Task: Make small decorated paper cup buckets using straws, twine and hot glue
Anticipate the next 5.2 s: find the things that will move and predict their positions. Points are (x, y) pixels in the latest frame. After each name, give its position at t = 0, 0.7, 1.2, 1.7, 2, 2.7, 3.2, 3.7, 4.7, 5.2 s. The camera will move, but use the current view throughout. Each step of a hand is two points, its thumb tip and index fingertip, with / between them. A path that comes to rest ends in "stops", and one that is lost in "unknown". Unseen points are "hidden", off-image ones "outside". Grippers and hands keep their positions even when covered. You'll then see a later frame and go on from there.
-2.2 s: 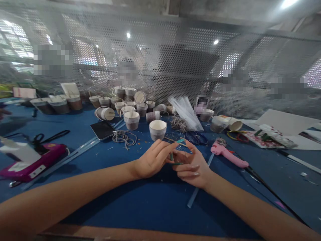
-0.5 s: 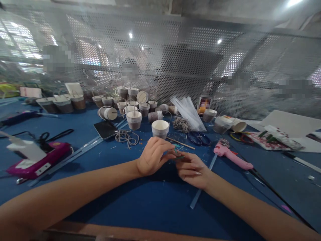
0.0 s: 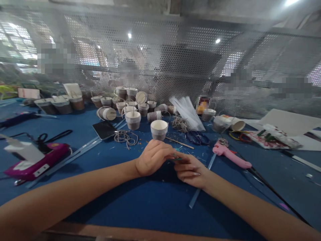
left hand: (170, 154)/(174, 152) (157, 140)/(162, 137) (160, 142)/(164, 136) (160, 143)/(166, 138) (159, 142)/(167, 138) (159, 144)/(166, 138) (161, 143)/(166, 141) (162, 148)/(159, 147) (159, 151)/(165, 151) (160, 150)/(164, 148)
right hand: (173, 153)/(177, 157) (160, 138)/(164, 141) (161, 139)/(166, 143) (162, 141)/(165, 145) (163, 142)/(166, 146) (161, 141)/(166, 145) (161, 144)/(167, 144) (160, 141)/(165, 145) (160, 144)/(166, 147) (159, 145)/(166, 148)

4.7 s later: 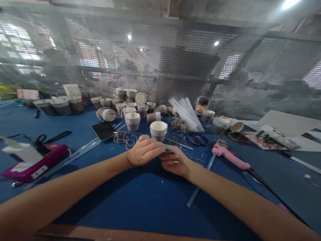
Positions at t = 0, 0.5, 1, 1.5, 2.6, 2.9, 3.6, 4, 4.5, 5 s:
left hand: (158, 152)/(164, 152) (159, 151)/(163, 149) (161, 149)/(165, 144) (160, 146)/(167, 141) (155, 139)/(152, 145) (154, 136)/(155, 137) (163, 147)/(173, 143) (161, 149)/(172, 144) stops
right hand: (159, 145)/(166, 148) (159, 146)/(165, 149) (159, 144)/(164, 150) (161, 142)/(164, 149) (162, 144)/(169, 148) (165, 140)/(173, 146) (163, 146)/(170, 147) stops

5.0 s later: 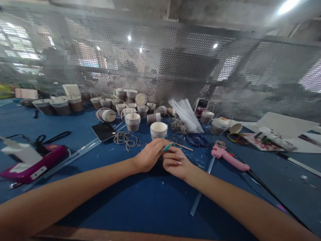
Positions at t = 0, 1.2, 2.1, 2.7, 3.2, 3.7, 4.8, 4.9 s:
left hand: (162, 149)/(171, 146) (163, 149)/(170, 139) (163, 142)/(165, 146) (170, 142)/(172, 143) (167, 149)/(167, 128) (168, 148)/(171, 126) (165, 149)/(164, 149) (164, 149)/(163, 151)
right hand: (163, 147)/(172, 147) (163, 145)/(169, 146) (162, 148)/(165, 146) (164, 144)/(171, 145) (163, 145)/(167, 144) (165, 143)/(169, 142) (169, 117)/(170, 115) (167, 118)/(167, 116)

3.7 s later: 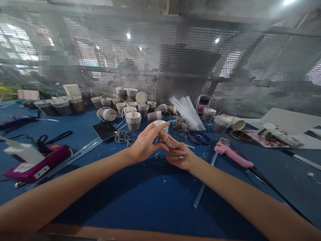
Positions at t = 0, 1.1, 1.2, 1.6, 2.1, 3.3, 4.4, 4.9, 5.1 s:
long length of jute twine: (124, 138) (124, 138) (124, 138) (124, 138) (124, 138) (124, 138) (124, 138) (131, 140) (132, 141)
left hand: (169, 147)/(171, 124) (166, 147)/(165, 147) (166, 147)/(164, 149) (166, 147)/(164, 149) (167, 147)/(165, 149) (167, 148)/(166, 150) (151, 131)/(147, 132) (126, 149)/(129, 144) (130, 140)/(132, 140)
right hand: (166, 141)/(170, 140) (170, 115)/(171, 113) (168, 116)/(168, 114) (164, 115)/(164, 113) (164, 118)/(163, 116) (171, 103)/(173, 107) (180, 136)/(183, 142) (188, 125)/(187, 132) (187, 127)/(190, 134)

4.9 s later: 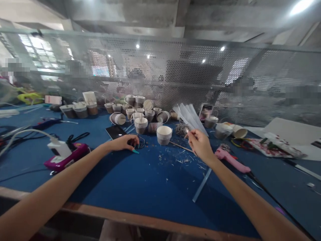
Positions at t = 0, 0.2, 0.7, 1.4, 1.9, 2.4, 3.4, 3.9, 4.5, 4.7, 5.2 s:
blue-handled scissors: (201, 144) (201, 144) (201, 144) (201, 144) (201, 144) (201, 144) (201, 144) (201, 144) (201, 144) (203, 141) (215, 128)
long length of jute twine: (139, 143) (140, 143) (166, 144) (176, 146) (176, 146) (174, 147) (174, 146) (172, 146) (171, 142) (171, 141) (165, 140)
left hand: (135, 150)/(137, 146) (138, 142)/(140, 142) (172, 105)/(168, 111) (145, 101)/(139, 105) (134, 102)/(132, 104) (156, 108)/(156, 109) (166, 140)/(181, 124) (173, 136)/(180, 136) (171, 128)/(181, 117) (172, 129)/(182, 115) (167, 125)/(177, 110)
right hand: (189, 131)/(188, 137) (188, 133)/(191, 139) (186, 129)/(187, 122) (196, 118)/(200, 125) (194, 117)/(198, 122) (186, 114)/(187, 122) (181, 117)/(182, 118) (175, 121)/(176, 122) (198, 139)/(200, 137) (193, 143)/(197, 144) (219, 135)/(224, 136)

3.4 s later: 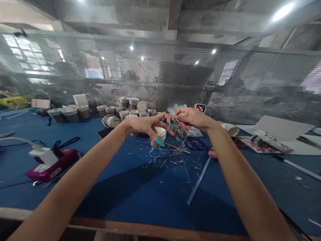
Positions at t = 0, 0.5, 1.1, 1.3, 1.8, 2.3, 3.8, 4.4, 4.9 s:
blue-handled scissors: (194, 144) (194, 144) (194, 144) (196, 141) (206, 128) (182, 120) hidden (191, 115) (191, 127)
long length of jute twine: (165, 147) (164, 147) (162, 144) (162, 143) (158, 142) (154, 138) (157, 142) stops
left hand: (158, 142)/(173, 125) (165, 138)/(173, 136) (163, 129)/(173, 117) (164, 130)/(174, 115) (159, 126)/(169, 110) (150, 114)/(157, 97) (157, 123)/(168, 105) (149, 118)/(159, 101) (153, 124)/(166, 108)
right hand: (172, 118)/(175, 119) (168, 122)/(169, 123) (191, 140)/(194, 136) (187, 144)/(191, 144) (210, 134)/(216, 135) (180, 115)/(181, 128) unknown

